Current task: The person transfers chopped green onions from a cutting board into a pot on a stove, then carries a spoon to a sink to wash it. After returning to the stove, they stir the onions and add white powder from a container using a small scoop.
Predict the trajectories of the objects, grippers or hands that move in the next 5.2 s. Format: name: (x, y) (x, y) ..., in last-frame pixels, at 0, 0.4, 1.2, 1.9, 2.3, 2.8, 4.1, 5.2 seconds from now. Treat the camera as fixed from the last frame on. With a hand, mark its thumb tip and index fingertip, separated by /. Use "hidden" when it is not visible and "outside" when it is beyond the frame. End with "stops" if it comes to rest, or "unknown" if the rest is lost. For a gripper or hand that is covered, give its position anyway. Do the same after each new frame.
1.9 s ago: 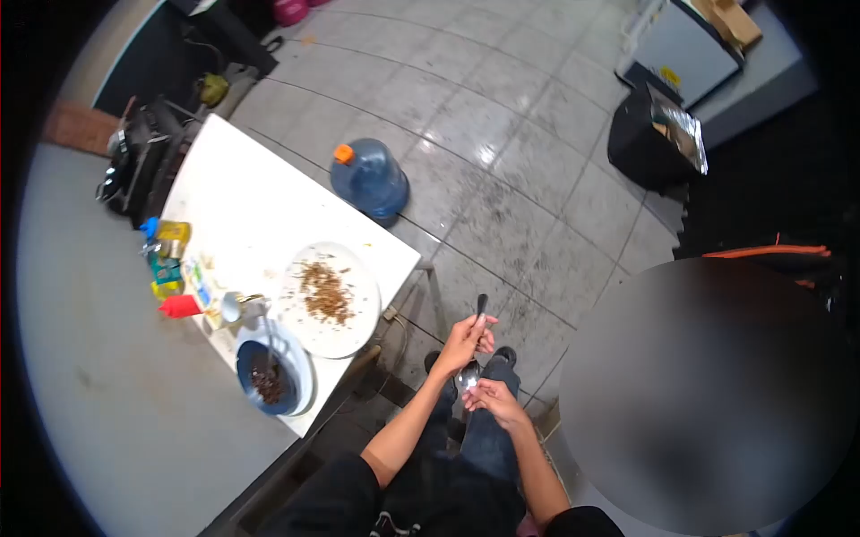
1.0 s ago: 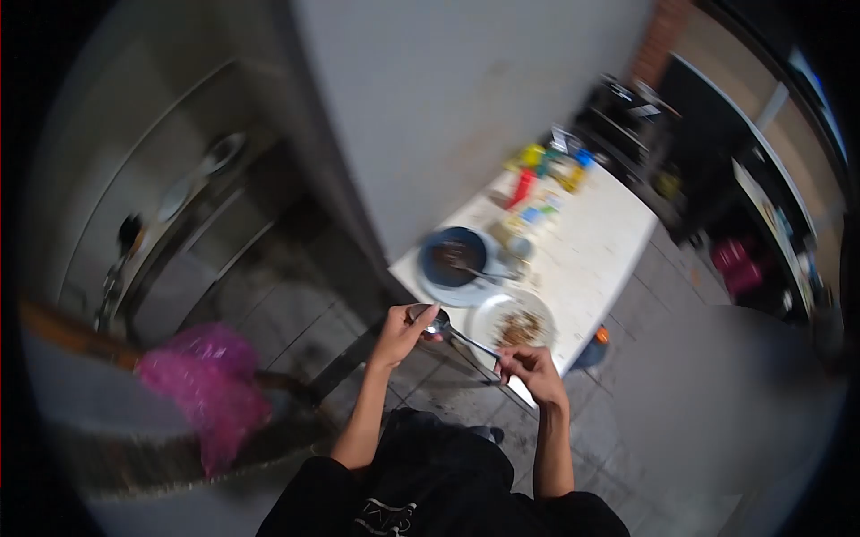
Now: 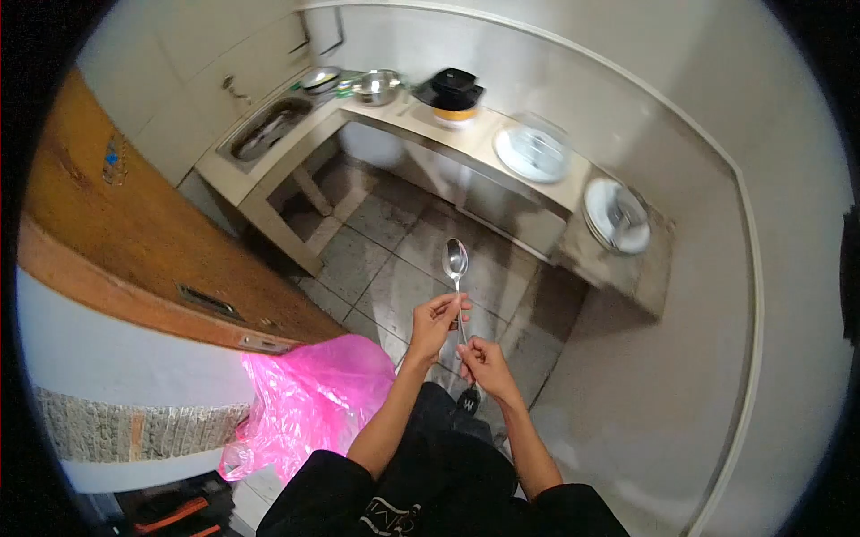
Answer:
metal spoon: (458, 289) (392, 188) (264, 135) (254, 117) (257, 122) (250, 119) (256, 126) (248, 127)
left hand: (458, 301)/(464, 298) (390, 189)/(397, 189) (263, 132)/(270, 131) (256, 117)/(261, 118) (261, 123)/(262, 124) (252, 119)/(254, 123) (257, 131)/(262, 138) (247, 131)/(253, 133)
right hand: (458, 349)/(461, 361) (404, 228)/(408, 239) (257, 92)/(259, 95) (242, 83)/(246, 87) (265, 116)/(264, 122) (251, 117)/(248, 120) (254, 112)/(257, 114) (251, 99)/(255, 104)

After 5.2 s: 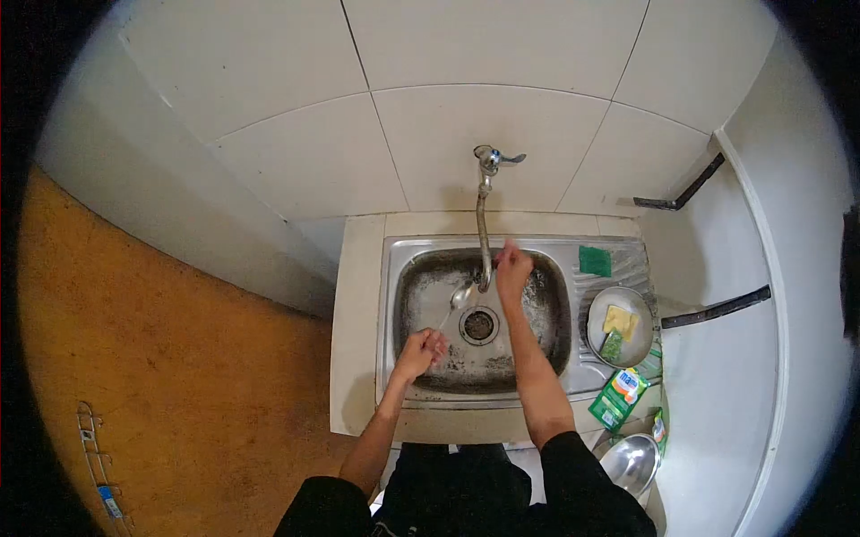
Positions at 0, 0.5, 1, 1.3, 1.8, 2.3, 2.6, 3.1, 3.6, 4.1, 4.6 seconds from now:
metal spoon: (449, 314) (492, 269) (437, 308) (419, 312) (493, 345) (626, 377) (532, 375) (540, 403) hidden hidden outside
chrome faucet lever: (511, 158) (504, 168) (492, 167) (488, 165) (488, 165) (488, 165) (488, 165) (488, 165) (488, 165) hidden hidden
left hand: (438, 331)/(444, 343) (483, 283)/(482, 299) (429, 323)/(432, 338) (416, 329)/(424, 341) (497, 363)/(500, 367) (481, 340)/(489, 339) (471, 357)/(471, 349) (501, 327)/(503, 323) unknown
right hand: (506, 242)/(505, 254) (510, 174)/(515, 170) (484, 178)/(495, 182) (534, 219)/(538, 234) (511, 358)/(508, 362) (577, 397)/(569, 398) (525, 405)/(523, 407) (532, 425)/(523, 433) unknown

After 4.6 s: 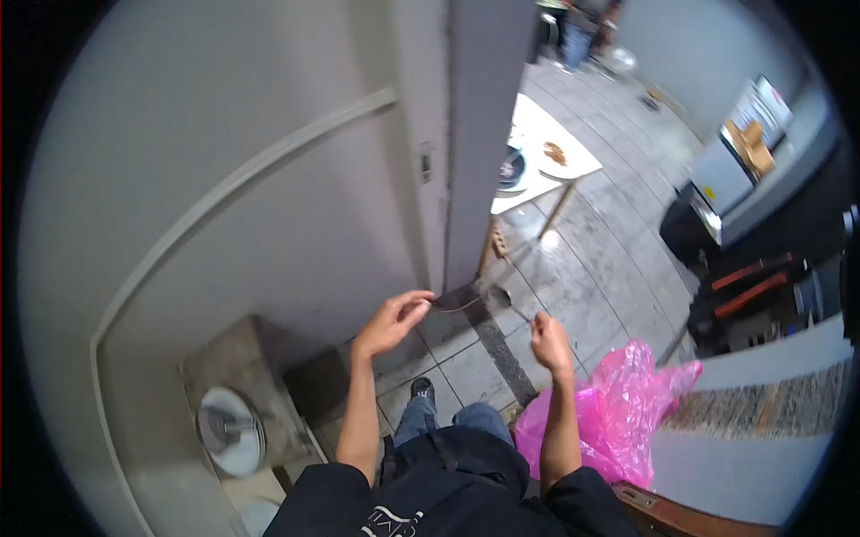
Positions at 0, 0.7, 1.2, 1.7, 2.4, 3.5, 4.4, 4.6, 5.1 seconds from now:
metal spoon: (519, 311) (654, 301) (725, 233) (656, 126) (572, 49) outside (376, 8) stops
left hand: (430, 305)/(434, 292) (643, 252)/(648, 246) (683, 183)/(681, 179) (645, 89)/(647, 94) (562, 54)/(555, 54) (456, 25)/(445, 28) (398, 13)/(399, 18) stops
right hand: (531, 318)/(536, 324) (662, 304)/(659, 314) (727, 236)/(717, 248) (679, 125)/(679, 133) (578, 43)/(581, 47) outside (375, 6)/(376, 8) stops

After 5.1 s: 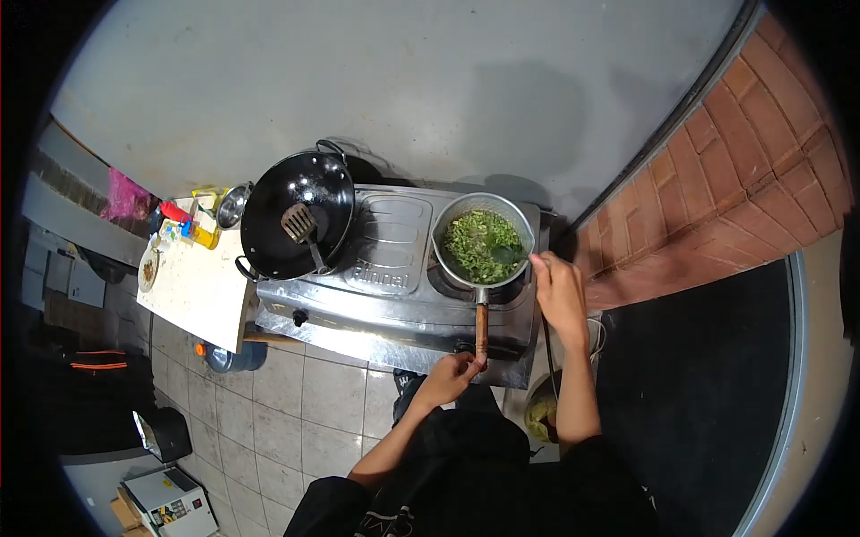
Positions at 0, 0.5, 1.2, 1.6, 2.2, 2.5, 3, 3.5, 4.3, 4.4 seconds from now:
metal spoon: (525, 258) (520, 245) (521, 230) (511, 263) (498, 253) (519, 262) (514, 230) (531, 251) (523, 258) (534, 242)
left hand: (485, 358)/(478, 369) (487, 360)/(475, 367) (482, 360)/(473, 364) (481, 360)/(475, 363) (475, 356)/(480, 373) (477, 357)/(484, 371) (476, 357)/(486, 370) (477, 354)/(485, 371) (481, 349)/(490, 352) (484, 349)/(490, 351)
right hand: (536, 255)/(537, 263) (528, 244)/(531, 254) (531, 221)/(533, 227) (521, 261)/(528, 265) (507, 254)/(514, 262) (535, 261)/(540, 270) (525, 224)/(525, 237) (549, 249)/(552, 259) (538, 256)/(540, 264) (548, 241)/(550, 252)

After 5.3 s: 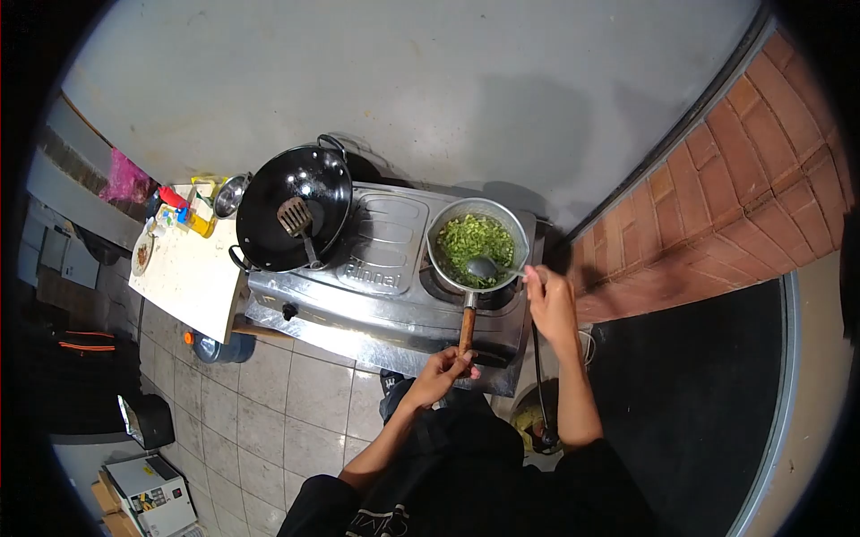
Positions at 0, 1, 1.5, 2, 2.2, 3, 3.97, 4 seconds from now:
metal spoon: (511, 271) (525, 261) (506, 260) (536, 253) (515, 252) (503, 239) (503, 271) (503, 274)
left hand: (469, 355)/(477, 357) (469, 353)/(468, 356) (459, 352)/(459, 350) (457, 353)/(459, 350) (460, 353)/(459, 349) (459, 347)/(456, 343) (457, 351)/(453, 361) (458, 351)/(453, 362)
right hand: (530, 270)/(533, 282) (543, 262)/(543, 277) (523, 258)/(518, 270) (551, 252)/(551, 265) (528, 250)/(527, 264) (512, 231)/(513, 246) (516, 268)/(518, 281) (515, 272)/(517, 284)

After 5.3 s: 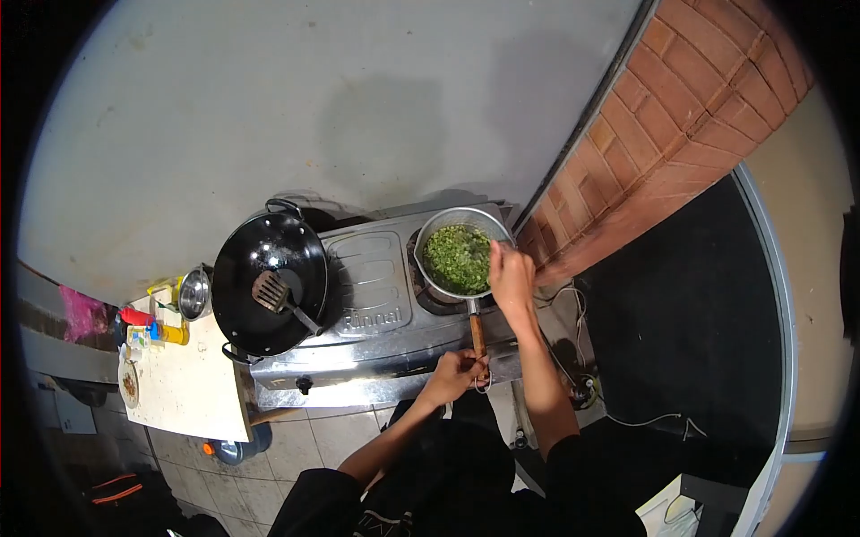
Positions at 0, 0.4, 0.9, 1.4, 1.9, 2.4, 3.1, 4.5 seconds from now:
metal spoon: (486, 250) (498, 276) (477, 251) (510, 259) (511, 259) (513, 253) (527, 271) (532, 287)
right hand: (496, 243)/(495, 253) (507, 275)/(510, 283) (484, 253)/(488, 260) (520, 261)/(523, 269) (532, 258)/(526, 274) (531, 255)/(530, 265) (563, 284)/(548, 295) (543, 307)/(544, 310)

